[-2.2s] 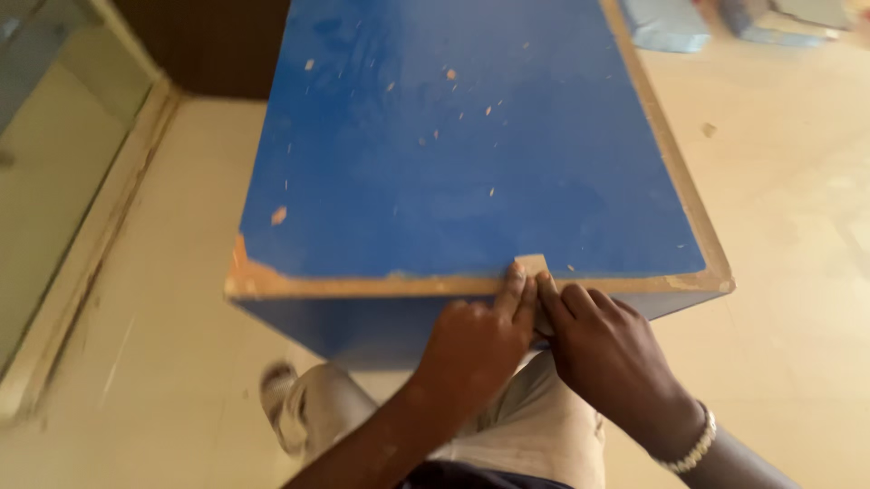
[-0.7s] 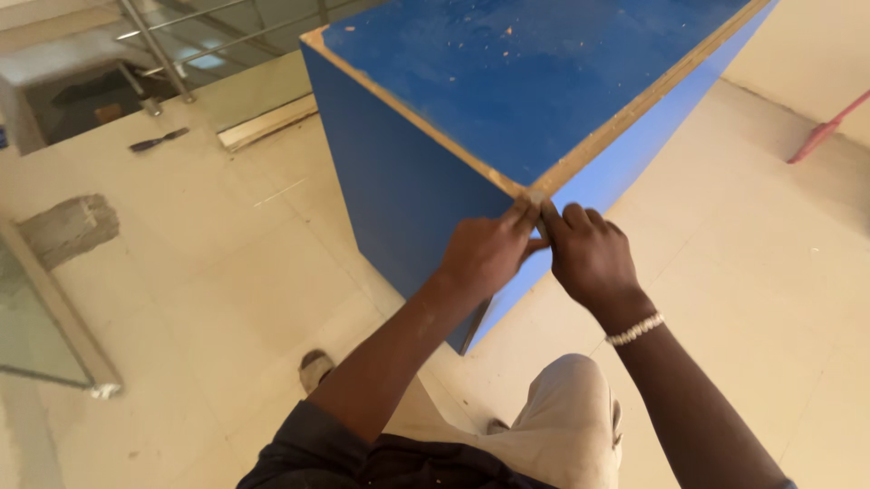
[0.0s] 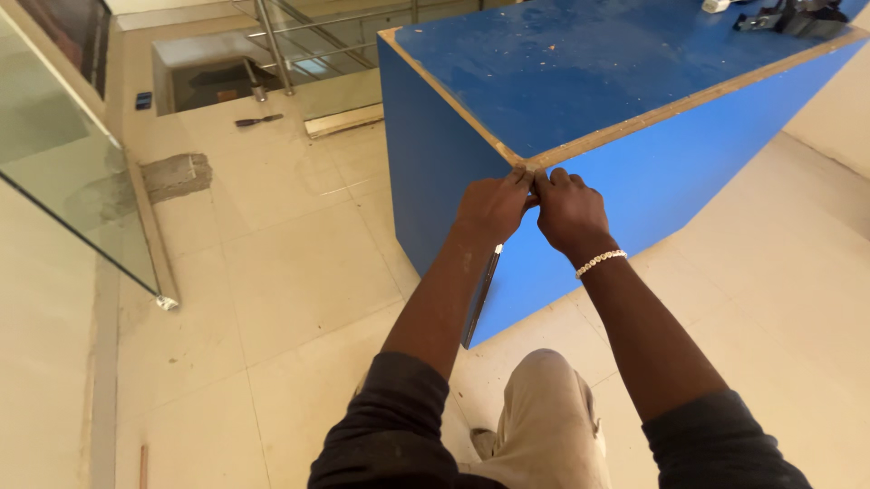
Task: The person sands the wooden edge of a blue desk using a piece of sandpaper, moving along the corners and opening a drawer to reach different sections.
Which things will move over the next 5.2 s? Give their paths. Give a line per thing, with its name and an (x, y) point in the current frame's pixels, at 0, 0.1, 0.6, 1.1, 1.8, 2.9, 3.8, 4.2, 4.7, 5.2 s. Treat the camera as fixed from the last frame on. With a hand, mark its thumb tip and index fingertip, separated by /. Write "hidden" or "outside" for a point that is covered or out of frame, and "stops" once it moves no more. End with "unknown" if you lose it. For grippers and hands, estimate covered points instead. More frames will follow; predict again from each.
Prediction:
left hand: (547, 189)/(537, 164) (550, 183)/(539, 164) (548, 175)/(537, 161) (549, 190)/(535, 164) (532, 185)/(523, 166) (545, 195)/(529, 171) (541, 201)/(521, 178) (546, 204)/(521, 178) (548, 213)/(525, 184) (549, 207)/(527, 182)
right hand: (545, 195)/(539, 187) (544, 192)/(537, 182) (545, 188)/(534, 168) (550, 199)/(537, 176) (541, 190)/(531, 174) (538, 193)/(529, 177) (539, 198)/(533, 186) stops

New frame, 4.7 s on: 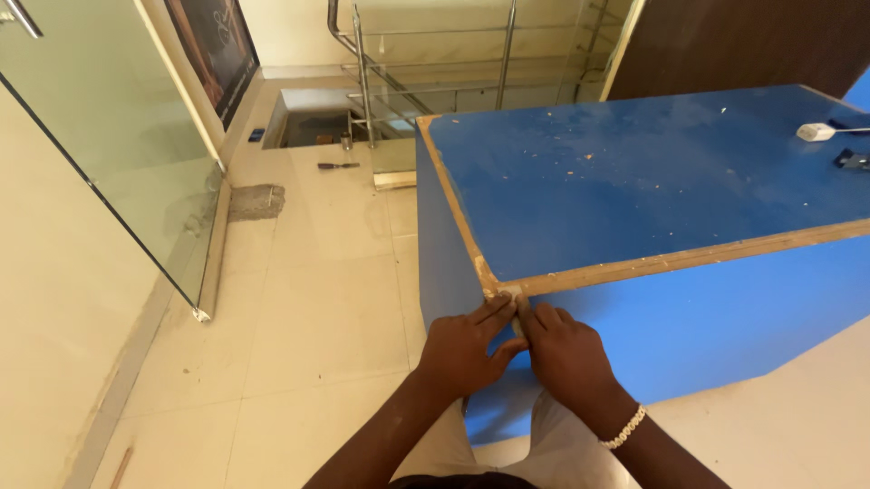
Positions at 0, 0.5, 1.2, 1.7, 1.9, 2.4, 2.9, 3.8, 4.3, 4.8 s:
small piece of sandpaper: (514, 299) (511, 294) (513, 309) (499, 307) (504, 292) (507, 313) (508, 304) (544, 303) (552, 312) (536, 290)
left hand: (524, 344)/(509, 304) (523, 340)/(508, 303) (517, 350)/(507, 308) (496, 345)/(493, 302) (487, 342)/(495, 303) (501, 360)/(496, 315) (492, 340)/(496, 299) (538, 344)/(551, 302) (543, 333)/(545, 296) (543, 338)/(537, 290)
right hand: (531, 335)/(524, 302) (531, 340)/(521, 305) (539, 366)/(522, 318) (519, 357)/(508, 309) (523, 354)/(511, 303) (524, 373)/(516, 314) (527, 357)/(517, 319) (586, 356)/(571, 313) (558, 342)/(560, 302) (554, 327)/(541, 277)

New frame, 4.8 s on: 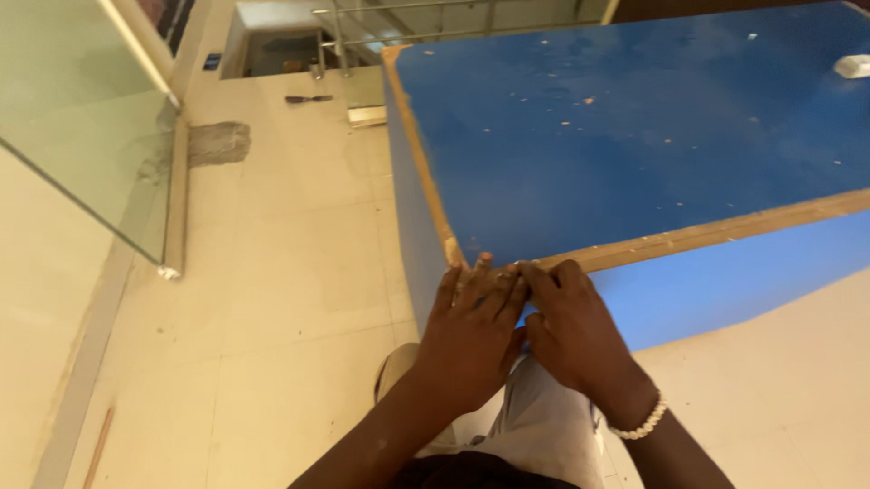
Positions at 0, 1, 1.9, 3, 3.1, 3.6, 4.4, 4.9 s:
small piece of sandpaper: (518, 276) (493, 290) (489, 284) (491, 286) (492, 282) (484, 281) (493, 283) (485, 279)
left hand: (524, 332)/(520, 277) (493, 347)/(497, 328) (495, 342)/(494, 314) (495, 338)/(494, 307) (491, 339)/(491, 313) (484, 328)/(485, 298) (486, 337)/(491, 317) (468, 332)/(479, 311)
right hand: (537, 319)/(525, 261) (518, 334)/(511, 304) (516, 328)/(509, 303) (509, 323)/(507, 302) (506, 321)/(503, 301) (498, 313)/(491, 284) (512, 328)/(505, 295) (482, 338)/(494, 295)

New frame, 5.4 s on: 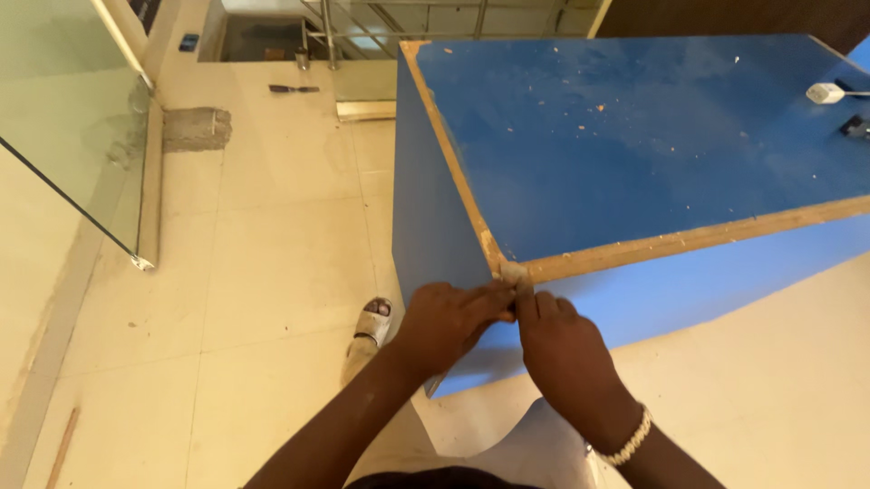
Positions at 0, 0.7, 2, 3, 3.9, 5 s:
left hand: (510, 317)/(510, 295) (502, 311)/(505, 289) (518, 332)/(518, 308) (489, 318)/(498, 302) (478, 296)/(486, 282) (475, 266)/(501, 259)
right hand: (541, 332)/(530, 288) (529, 322)/(524, 298) (550, 343)/(537, 286) (524, 340)/(529, 286) (501, 329)/(525, 285) (491, 306)/(530, 273)

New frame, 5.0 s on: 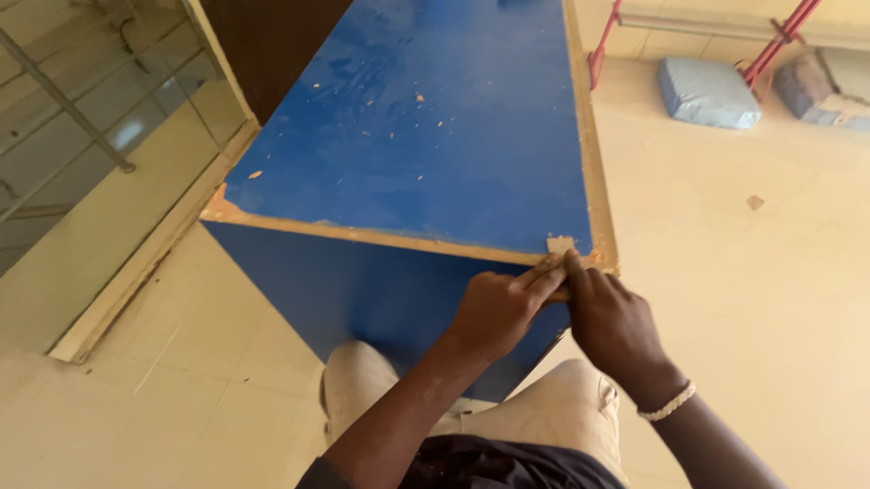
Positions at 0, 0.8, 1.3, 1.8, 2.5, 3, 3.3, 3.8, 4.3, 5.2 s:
small piece of sandpaper: (561, 251) (555, 240) (558, 239) (561, 241) (575, 261) (588, 267) (591, 259) (588, 260) (586, 261) (579, 264)
left hand: (549, 290)/(556, 263) (545, 273)/(556, 246) (562, 273)/(557, 237) (563, 278)/(565, 246) (563, 304)/(573, 276) (573, 307)/(584, 279) (575, 303)/(586, 272) (578, 304)/(582, 273) (568, 305)/(578, 270) (547, 307)/(565, 278)
right hand: (575, 297)/(571, 248) (570, 264)/(563, 238) (571, 267)/(566, 237) (580, 277)/(572, 244) (593, 308)/(592, 269) (603, 310)/(603, 269) (607, 305)/(603, 264) (599, 303)/(597, 265) (596, 306)/(592, 265) (582, 312)/(583, 273)

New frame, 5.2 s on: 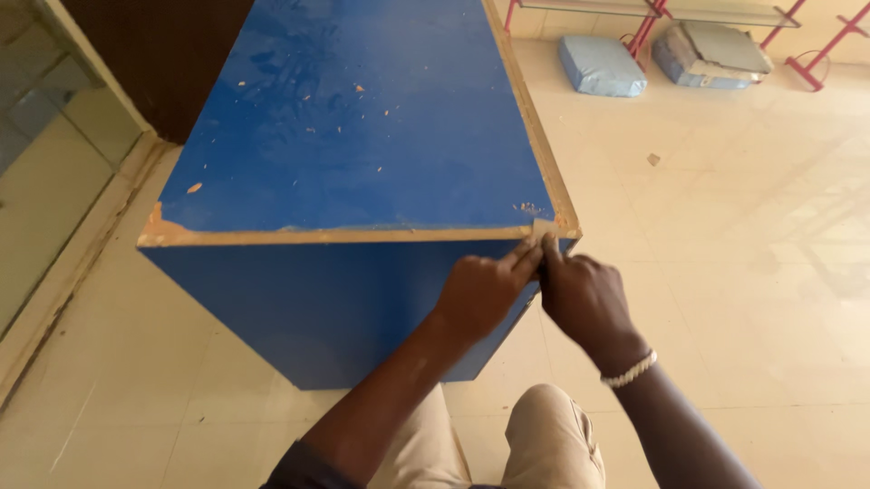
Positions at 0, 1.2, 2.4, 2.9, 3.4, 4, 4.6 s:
small piece of sandpaper: (542, 232) (354, 241) (237, 240) (214, 241) (217, 248) (234, 261) (219, 266)
left hand: (520, 277)/(532, 247) (359, 274)/(352, 258) (248, 273)/(232, 257) (231, 287)/(212, 258) (216, 301)/(205, 272) (223, 312)/(215, 280) (200, 314)/(202, 280)
right hand: (551, 276)/(547, 240) (382, 270)/(361, 234) (273, 265)/(245, 232) (266, 276)/(227, 237) (259, 296)/(229, 249) (280, 309)/(250, 262) (241, 289)/(231, 267)

